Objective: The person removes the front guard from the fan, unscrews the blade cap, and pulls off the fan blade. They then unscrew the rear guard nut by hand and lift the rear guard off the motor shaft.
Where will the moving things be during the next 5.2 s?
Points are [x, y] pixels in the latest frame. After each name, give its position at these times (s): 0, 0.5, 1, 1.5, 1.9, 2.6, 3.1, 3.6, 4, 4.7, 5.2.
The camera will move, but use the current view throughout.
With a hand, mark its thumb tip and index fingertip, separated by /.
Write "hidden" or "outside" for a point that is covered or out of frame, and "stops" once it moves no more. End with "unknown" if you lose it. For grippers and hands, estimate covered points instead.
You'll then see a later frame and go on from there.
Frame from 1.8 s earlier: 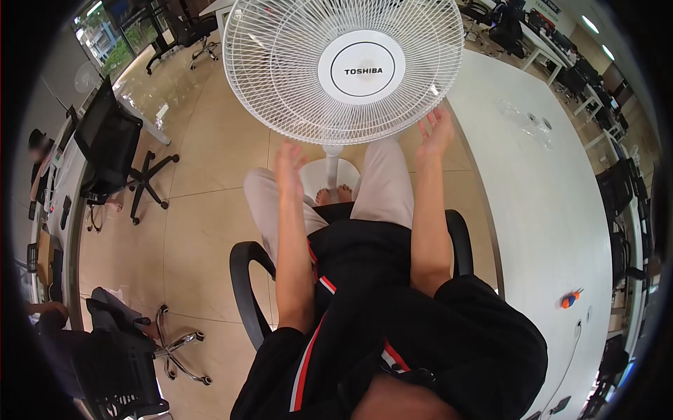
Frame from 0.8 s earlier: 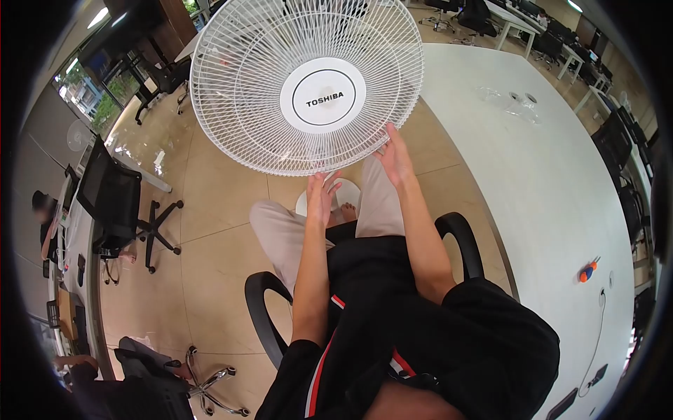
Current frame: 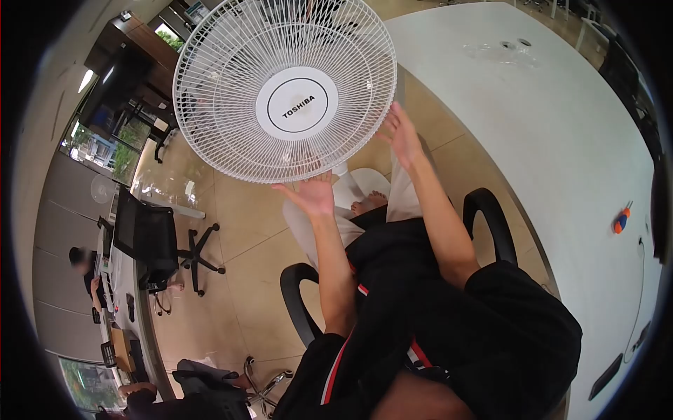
white pedestal fan: [294, 97] [293, 105] [293, 105] [318, 115] [342, 91] [333, 77] [321, 91] [288, 91] [276, 79] [280, 79] [280, 90]
white Toshiba front fan guard: [294, 101] [294, 100] [294, 100] [331, 94] [362, 77] [356, 70] [349, 90] [307, 95] [290, 78] [283, 86] [282, 95]
left hand: [271, 187]/[297, 155] [289, 190]/[306, 171] [288, 193]/[301, 180] [321, 168]/[315, 164] [335, 165]/[329, 161] [334, 159]/[327, 154] [336, 170]/[332, 167] [260, 199]/[262, 190] [234, 180]/[236, 164] [223, 165]/[228, 151] [221, 161]/[225, 148]
right hand: [395, 103]/[385, 103] [410, 107]/[402, 107] [391, 113]/[379, 113] [338, 158]/[343, 144] [347, 168]/[350, 155] [350, 159]/[354, 148] [344, 156]/[350, 148] [365, 118]/[361, 119] [383, 92]/[368, 91] [383, 102]/[371, 98] [367, 119]/[355, 117]

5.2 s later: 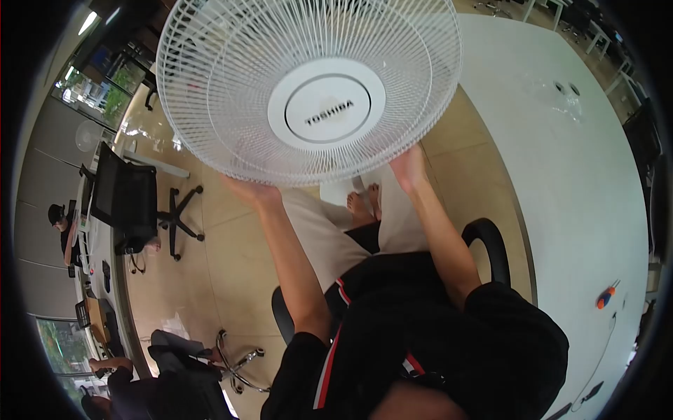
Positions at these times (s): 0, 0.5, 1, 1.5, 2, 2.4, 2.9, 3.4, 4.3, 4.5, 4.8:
white pedestal fan: [316, 79] [328, 101] [346, 100] [343, 105] stops
white Toshiba front fan guard: [322, 92] [339, 106] [361, 101] [356, 107] [356, 107] [356, 107] [356, 107] [356, 107] [361, 109] [364, 109] [359, 112]
left hand: [220, 160]/[226, 139] [227, 174]/[236, 155] [343, 201]/[334, 185] [362, 182]/[359, 171] [357, 181]/[353, 172] [356, 181]/[353, 173] [359, 182]/[354, 176] [353, 182]/[354, 175] [347, 186]/[350, 178] [343, 187]/[349, 178] [340, 188]/[346, 179]
right hand: [407, 132]/[391, 123] [348, 181]/[343, 172] [368, 181]/[358, 168] [370, 179]/[360, 169] [364, 181]/[360, 168] [365, 182]/[360, 169] [364, 183]/[360, 174] [361, 183]/[360, 174] [376, 174]/[367, 173] stops

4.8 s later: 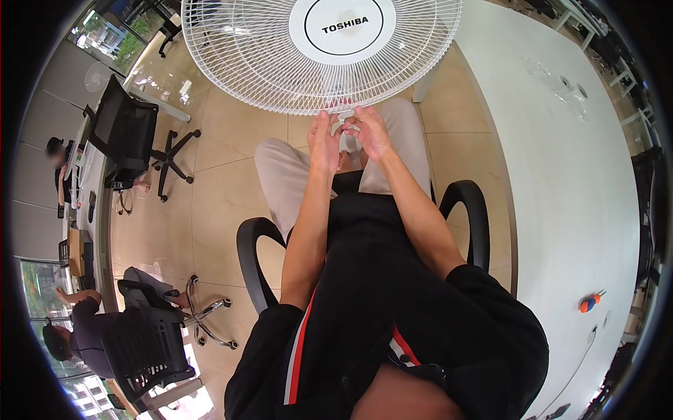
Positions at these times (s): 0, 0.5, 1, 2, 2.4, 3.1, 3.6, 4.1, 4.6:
white Toshiba front fan guard: [340, 22] [330, 16] [329, 12] [326, 11] [324, 16] [326, 12] stops
left hand: [321, 111]/[330, 107] [314, 109]/[325, 114] [313, 105]/[324, 116] [312, 107]/[321, 114] [313, 108]/[323, 116] [311, 108]/[320, 115] [308, 106]/[320, 116] [307, 107]/[318, 116] [303, 108]/[313, 119]
right hand: [357, 107]/[352, 105] [348, 107]/[351, 105] [348, 106]/[352, 109] [346, 106]/[340, 110] stops

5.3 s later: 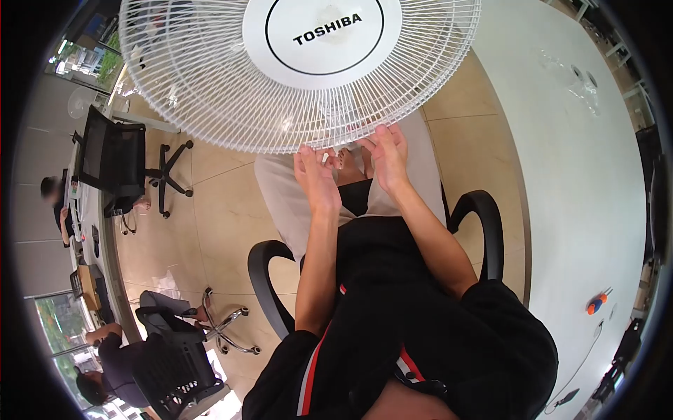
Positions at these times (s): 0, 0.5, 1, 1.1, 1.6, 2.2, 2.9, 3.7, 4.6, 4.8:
white Toshiba front fan guard: [319, 23] [325, 52] [327, 42] [321, 42] [299, 39] [298, 37] [306, 43] [304, 54] [300, 55] [312, 53]
left hand: [300, 145]/[311, 144] [297, 152]/[302, 129] [295, 145]/[302, 122] [292, 146]/[300, 124] [284, 152]/[296, 134] [288, 153]/[297, 151] [295, 154]/[300, 145] [288, 154]/[298, 141] [276, 156]/[287, 139] [279, 153]/[292, 133]
right hand: [379, 124]/[372, 112] [371, 132]/[370, 114] [367, 128]/[364, 113] [365, 130]/[363, 116] [357, 134]/[361, 119] [356, 131]/[367, 111] [365, 129]/[368, 111] [349, 146]/[349, 124] [350, 143]/[354, 118] [360, 138]/[363, 114]

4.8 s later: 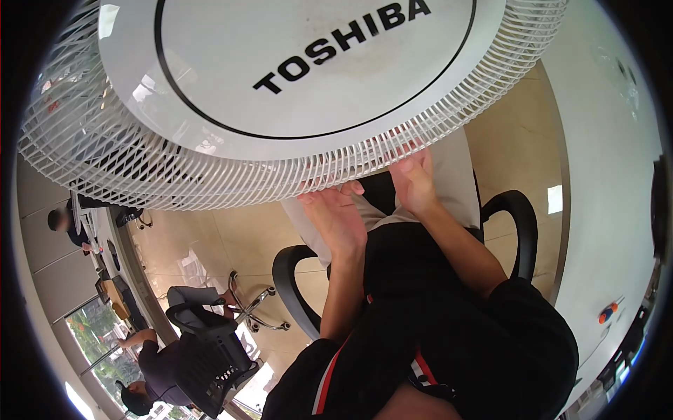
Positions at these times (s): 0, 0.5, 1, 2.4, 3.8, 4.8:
white Toshiba front fan guard: [313, 42] [317, 50] [301, 39] [279, 40] [312, 27] [321, 16]
left hand: [291, 199]/[303, 158] [288, 193]/[297, 143] [287, 195]/[297, 145] [345, 164]/[346, 148] [348, 172]/[351, 155] [348, 170]/[351, 155]
right hand: [394, 165]/[393, 120] [394, 159]/[396, 117] [396, 158]/[400, 117] [418, 92]/[385, 96] [396, 108]/[368, 107] [440, 114]/[419, 100]

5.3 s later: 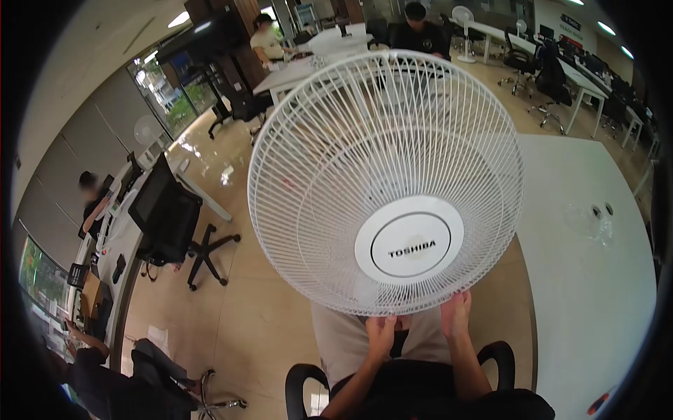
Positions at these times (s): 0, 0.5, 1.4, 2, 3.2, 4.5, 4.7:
white Toshiba front fan guard: [401, 218] [404, 228] [391, 229] [403, 229] [388, 232] [345, 232] [334, 229]
left hand: [390, 312]/[391, 302] [366, 310]/[372, 299] [348, 311]/[365, 296] [362, 312]/[377, 296] [388, 320]/[392, 303] [359, 331]/[366, 303] [358, 326]/[362, 305]
right hand: [458, 293]/[457, 273] [458, 289]/[458, 274] [462, 289]/[453, 274] [465, 288]/[454, 275] [466, 284]/[448, 281] [476, 273]/[455, 253] [476, 273]/[453, 255]

